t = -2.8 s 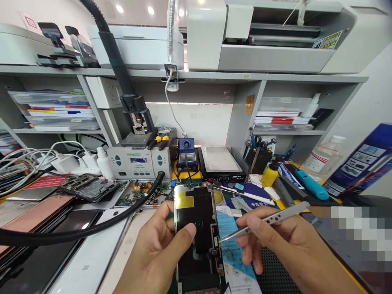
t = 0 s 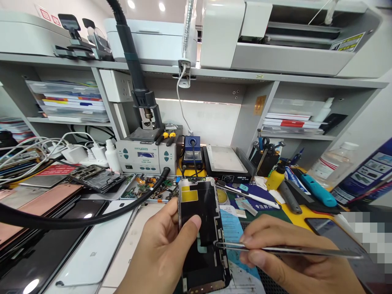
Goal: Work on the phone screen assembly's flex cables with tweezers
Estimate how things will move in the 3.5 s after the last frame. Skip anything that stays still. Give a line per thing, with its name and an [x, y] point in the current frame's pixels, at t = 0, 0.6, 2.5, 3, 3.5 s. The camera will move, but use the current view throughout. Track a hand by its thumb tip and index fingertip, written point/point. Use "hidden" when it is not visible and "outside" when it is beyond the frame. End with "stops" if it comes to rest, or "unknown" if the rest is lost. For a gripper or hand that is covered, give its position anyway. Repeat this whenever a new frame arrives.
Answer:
phone screen assembly with yellow sticker: [202, 235] [203, 236] [200, 227] [201, 225] [195, 217]
left hand: [207, 211]/[204, 196] [203, 210]/[204, 195] [200, 211]/[202, 187] [199, 210]/[201, 186] [189, 196]/[188, 179]

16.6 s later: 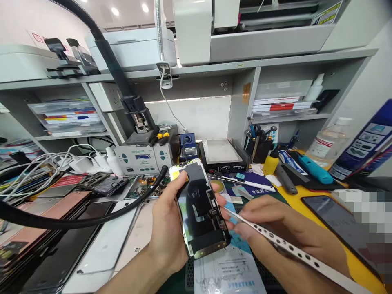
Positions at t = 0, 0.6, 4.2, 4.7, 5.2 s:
phone screen assembly with yellow sticker: [200, 208] [202, 212] [202, 215] [204, 214] [205, 217]
metal tweezers: [288, 247] [270, 252] hidden [274, 247] [272, 242]
left hand: [188, 173]/[208, 174] [190, 176]/[216, 180] [190, 179]/[215, 181] [199, 181]/[222, 185] [206, 186]/[222, 188]
right hand: [242, 229]/[244, 223] [242, 236]/[245, 244] unknown

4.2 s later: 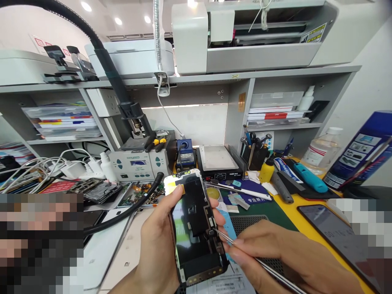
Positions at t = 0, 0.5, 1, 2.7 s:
metal tweezers: hidden [268, 264] [266, 257] [307, 246]
left hand: [184, 189]/[210, 191] [192, 191]/[216, 195] [199, 197]/[216, 198] unknown

